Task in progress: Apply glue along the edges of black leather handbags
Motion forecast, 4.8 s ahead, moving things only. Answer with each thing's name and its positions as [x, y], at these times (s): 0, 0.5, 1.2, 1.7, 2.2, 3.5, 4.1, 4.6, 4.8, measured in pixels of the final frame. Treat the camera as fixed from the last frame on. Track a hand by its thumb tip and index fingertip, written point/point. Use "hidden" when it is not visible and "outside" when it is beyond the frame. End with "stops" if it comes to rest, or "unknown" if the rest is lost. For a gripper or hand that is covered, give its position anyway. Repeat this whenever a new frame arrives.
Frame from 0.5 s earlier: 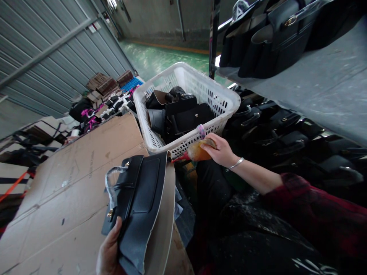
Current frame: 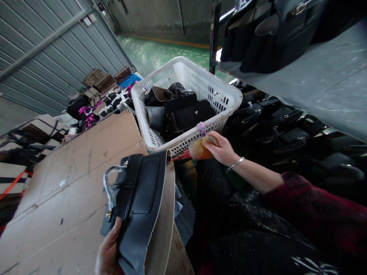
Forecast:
glue bottle with red nozzle: [200, 148] [199, 155] [205, 165] [200, 158] [204, 175] [209, 188] [206, 174] [211, 193] [212, 179]
right hand: [202, 142]/[206, 144] [200, 148]/[204, 149] [205, 158]/[210, 159] [200, 151]/[205, 152] [204, 166]/[208, 168] [211, 179]/[215, 179] [207, 166]/[211, 167] [211, 183]/[215, 184] [214, 171]/[217, 172]

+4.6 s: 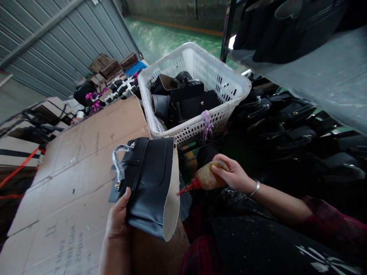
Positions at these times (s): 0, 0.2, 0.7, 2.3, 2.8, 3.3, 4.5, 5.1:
black leather handbag: [148, 186] [148, 186] [148, 184] [139, 167] [134, 161] hidden [135, 161] [135, 161]
glue bottle with red nozzle: [209, 176] [211, 163] [208, 168] [221, 171] [207, 156] [197, 157] [201, 165] [198, 160]
left hand: [133, 190]/[138, 189] [133, 190]/[139, 188] [133, 189]/[140, 188] [126, 186]/[126, 178] [129, 188]/[129, 173] unknown
right hand: [211, 166]/[214, 168] [214, 156]/[217, 158] [210, 160]/[214, 162] [226, 160]/[227, 162] [211, 149]/[214, 151] [198, 150]/[202, 152] [201, 158]/[205, 160] [200, 153]/[204, 155]

